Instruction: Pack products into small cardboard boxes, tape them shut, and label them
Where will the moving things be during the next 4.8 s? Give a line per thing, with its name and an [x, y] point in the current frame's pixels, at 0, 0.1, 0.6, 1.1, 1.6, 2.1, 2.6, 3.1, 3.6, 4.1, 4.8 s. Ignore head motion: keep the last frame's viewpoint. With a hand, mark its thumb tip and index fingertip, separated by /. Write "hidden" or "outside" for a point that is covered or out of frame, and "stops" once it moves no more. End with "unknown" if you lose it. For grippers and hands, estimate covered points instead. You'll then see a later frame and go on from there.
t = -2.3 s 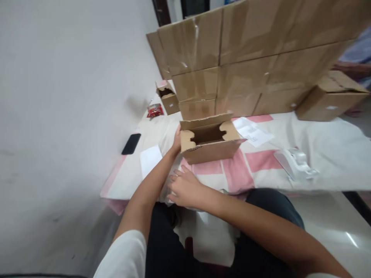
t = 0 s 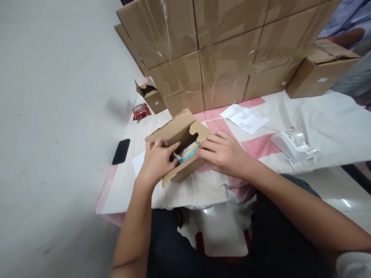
small cardboard box: [181, 147] [180, 147] [188, 146] stops
left hand: [176, 156]/[180, 144] [176, 152]/[177, 141] [157, 139]/[152, 127] [191, 165]/[192, 145] [183, 160]/[188, 144] [183, 159]/[188, 143] stops
right hand: [205, 151]/[201, 155] [205, 153]/[201, 157] [207, 142]/[204, 131] [207, 138]/[207, 121] [280, 109]/[280, 107] [308, 128]/[305, 138] [306, 133]/[309, 138] [301, 135]/[313, 134] unknown

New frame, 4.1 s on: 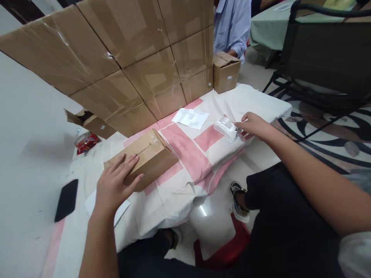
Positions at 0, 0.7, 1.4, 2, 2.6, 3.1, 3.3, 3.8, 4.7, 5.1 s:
strip of clear tape: hidden hidden hidden hidden [241, 133] [210, 152] [185, 166] [121, 163] [125, 154] [131, 152]
left hand: [140, 173]/[139, 156] [140, 173]/[139, 156] [141, 173]/[139, 157] [225, 149]/[220, 131] [240, 138]/[232, 117] [211, 152]/[209, 150] [184, 165]/[185, 170] [107, 178]/[113, 183] [117, 152]/[113, 160] [139, 157]/[132, 158]
right hand: [230, 127]/[241, 121] [237, 136]/[243, 130] [233, 134]/[247, 131] [236, 135]/[246, 130] [242, 138]/[247, 132] [208, 153]/[219, 148] [183, 167]/[193, 160] [140, 158]/[138, 146] [137, 165]/[132, 147] [139, 164]/[132, 147]

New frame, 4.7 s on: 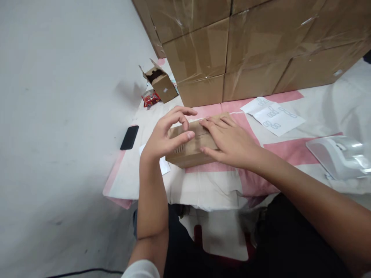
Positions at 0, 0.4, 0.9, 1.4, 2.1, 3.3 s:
small cardboard box: [198, 144] [199, 143] [199, 142] [201, 142] [237, 123] outside
left hand: [197, 130]/[186, 134] [202, 139]/[195, 137] [195, 127]/[197, 123] [197, 127]/[197, 123] [212, 123]/[204, 99] [236, 148]/[236, 141]
right hand: [200, 148]/[200, 125] [201, 148]/[200, 125] [201, 148]/[200, 125] [218, 154]/[222, 107] [274, 148]/[300, 101] outside

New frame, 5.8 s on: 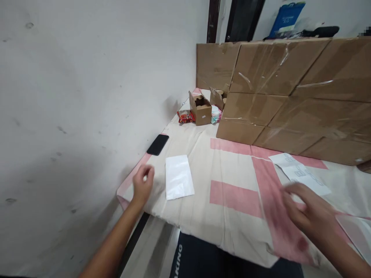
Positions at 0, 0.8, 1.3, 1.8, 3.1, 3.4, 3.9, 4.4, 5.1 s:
small cardboard box: [201, 109] [201, 101] [216, 131] [241, 179] [216, 176] [219, 176] [218, 174] [223, 182] [225, 188]
red snack packet: [185, 117] [183, 119] [182, 136] [242, 160] [222, 172] [230, 173] [230, 175] [219, 181] [219, 181]
left hand: [154, 169]/[153, 170] [187, 120]/[185, 121] [168, 117]/[173, 117] [220, 113]/[223, 109] [203, 177]/[209, 169] [223, 180]/[230, 162] [229, 174]/[230, 170] [225, 177]/[216, 177] [217, 188]/[220, 173]

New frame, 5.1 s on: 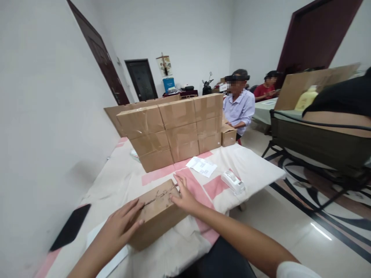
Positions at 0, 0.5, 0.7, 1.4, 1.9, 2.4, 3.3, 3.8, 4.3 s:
small cardboard box: [155, 212] [154, 210] [155, 206] [150, 203] stops
left hand: [139, 218]/[142, 202] [151, 218]/[148, 200] [151, 215]/[150, 198] [235, 184]/[228, 168] [239, 192]/[237, 174] [243, 196]/[234, 170] [240, 192]/[231, 168] stops
right hand: [169, 199]/[169, 179] [180, 197]/[179, 180] [226, 185]/[225, 178] [236, 176]/[236, 178] [235, 176]/[239, 182] [234, 177]/[238, 183] [242, 184]/[250, 194] [238, 181]/[257, 190] [237, 182]/[254, 190]

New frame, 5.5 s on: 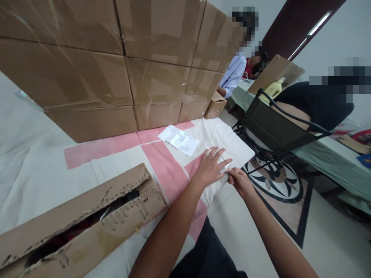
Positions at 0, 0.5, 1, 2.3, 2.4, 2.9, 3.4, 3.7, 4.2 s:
left hand: [223, 172]/[230, 159] [225, 171]/[229, 165] stops

